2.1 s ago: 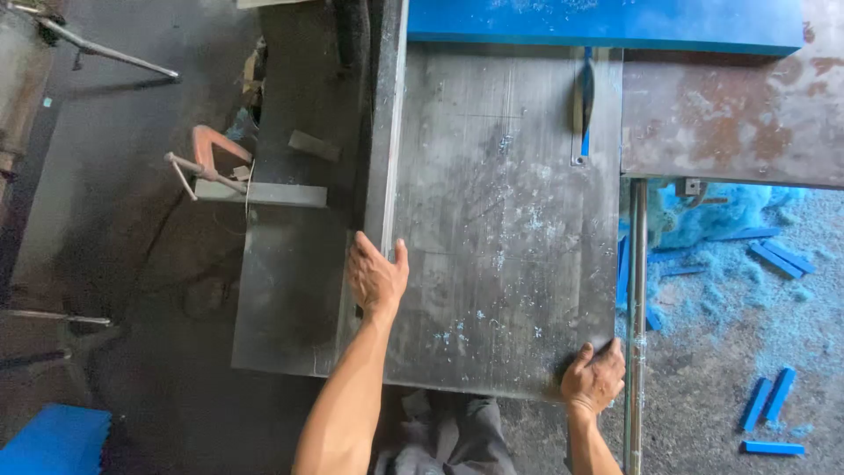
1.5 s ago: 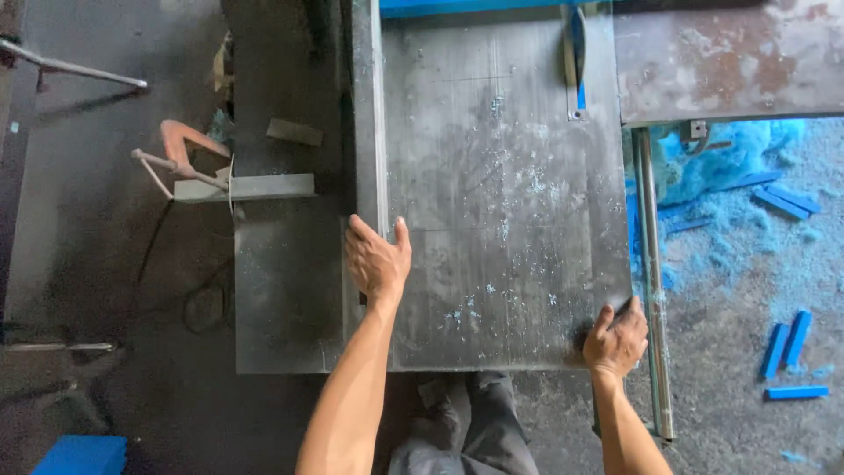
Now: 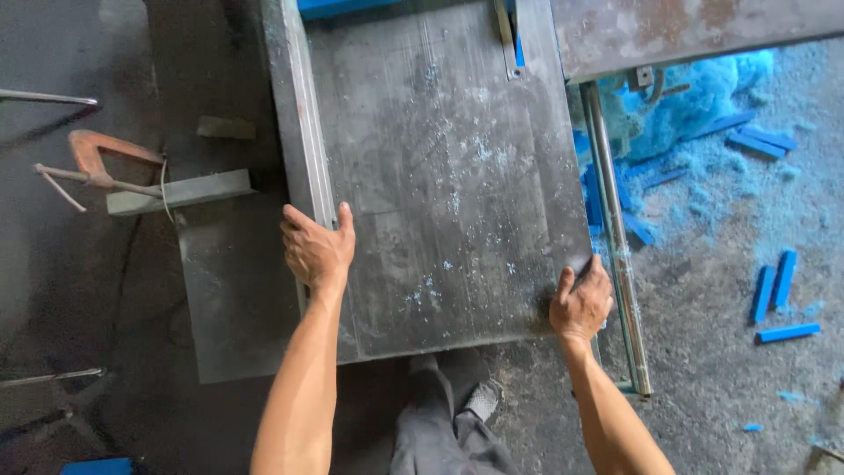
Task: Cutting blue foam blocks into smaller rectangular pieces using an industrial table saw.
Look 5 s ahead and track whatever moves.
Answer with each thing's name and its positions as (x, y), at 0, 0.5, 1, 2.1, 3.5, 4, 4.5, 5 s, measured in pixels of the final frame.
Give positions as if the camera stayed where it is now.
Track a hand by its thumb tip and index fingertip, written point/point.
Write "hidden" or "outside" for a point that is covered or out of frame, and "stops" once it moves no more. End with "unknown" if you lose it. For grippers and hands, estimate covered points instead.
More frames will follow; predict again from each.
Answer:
scuffed blue foam block: (346, 7) (346, 7) (346, 7) (346, 7) (346, 7) (346, 7) (346, 7) (402, 47)
left hand: (345, 207)/(288, 209) (346, 204)/(286, 205) (347, 205)/(288, 206) (343, 207)/(286, 209) (344, 203)/(285, 203) (342, 206)/(285, 208) (341, 208)/(284, 204) (354, 121)/(324, 76)

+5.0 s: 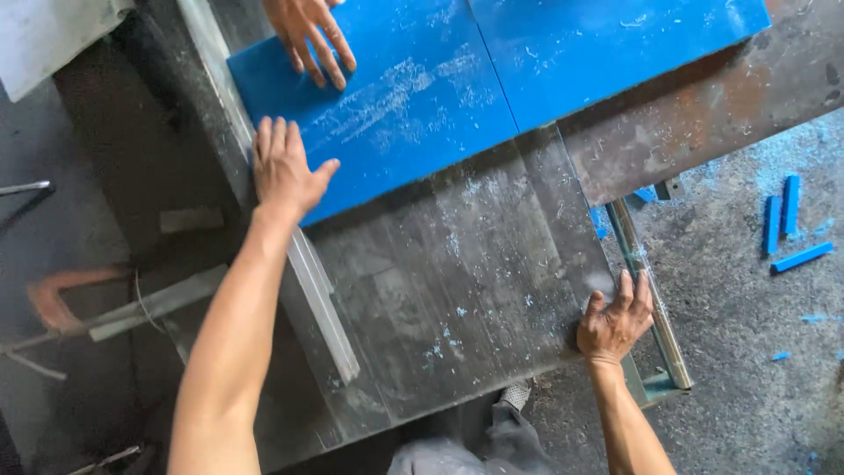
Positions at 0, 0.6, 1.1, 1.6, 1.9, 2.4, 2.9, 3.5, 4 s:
scuffed blue foam block: (376, 99) (423, 214) (539, 354) (742, 423) outside outside outside outside outside
left hand: (335, 163)/(288, 118) (356, 220)/(327, 152) (449, 359)/(419, 335) (613, 435)/(587, 418) (807, 378)/(770, 353) outside outside outside outside
right hand: (595, 291)/(627, 272) (624, 332)/(657, 325) (541, 415)/(530, 409) (767, 452)/(744, 437) outside outside outside outside outside

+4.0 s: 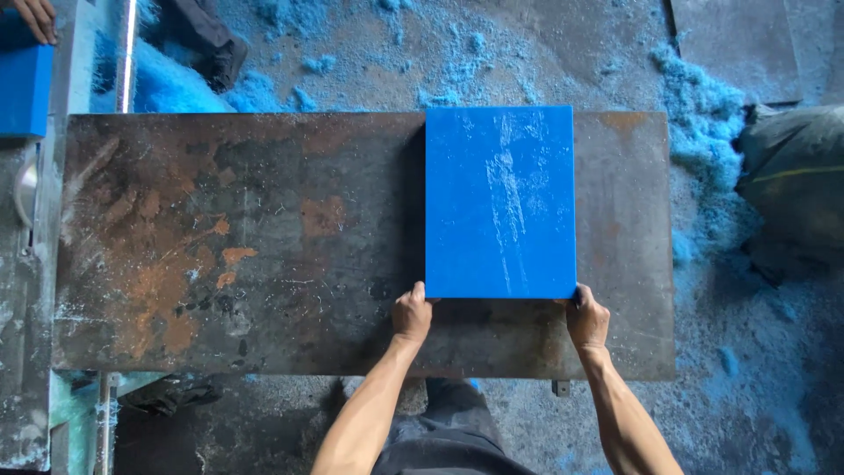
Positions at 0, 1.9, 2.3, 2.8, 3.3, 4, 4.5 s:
right hand: (568, 295)/(574, 283) outside outside outside outside outside outside

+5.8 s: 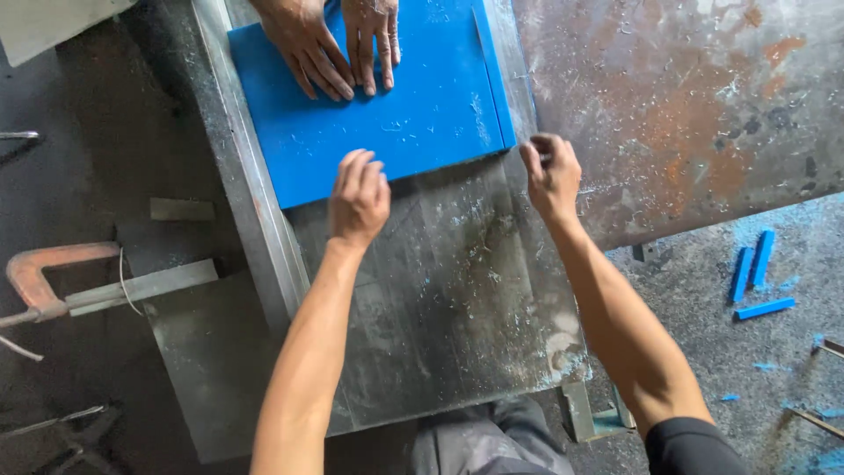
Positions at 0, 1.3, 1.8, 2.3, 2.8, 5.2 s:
blue foam block: (369, 99) (460, 258) (493, 318) (599, 414) outside hidden
narrow blue foam strip: (494, 77) (717, 270) hidden hidden hidden hidden
left hand: (375, 172)/(371, 161) (493, 327)/(461, 287) (428, 271)/(391, 266) (489, 421)/(474, 418) (744, 359)/(712, 345) (650, 418)/(651, 417)
right hand: (527, 146)/(536, 141) (715, 340)/(698, 339) (609, 405)/(600, 396) (613, 429)/(610, 423) outside (569, 277)/(559, 262)

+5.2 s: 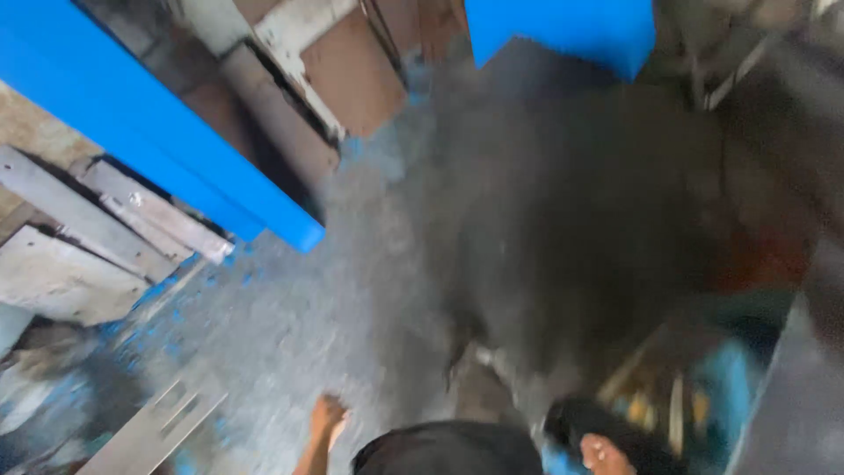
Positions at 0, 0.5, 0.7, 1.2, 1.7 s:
long blue foam board: (489, 26) (489, 26) (489, 26) (489, 26) (408, 27)
left hand: (359, 390)/(354, 390) (380, 260)/(380, 268) (386, 205)/(379, 201) (403, 15)/(398, 18) outside
right hand: (580, 432)/(589, 434) (564, 199)/(570, 204) (559, 189)/(565, 196) (590, 180)/(594, 189) (638, 172)/(639, 180)

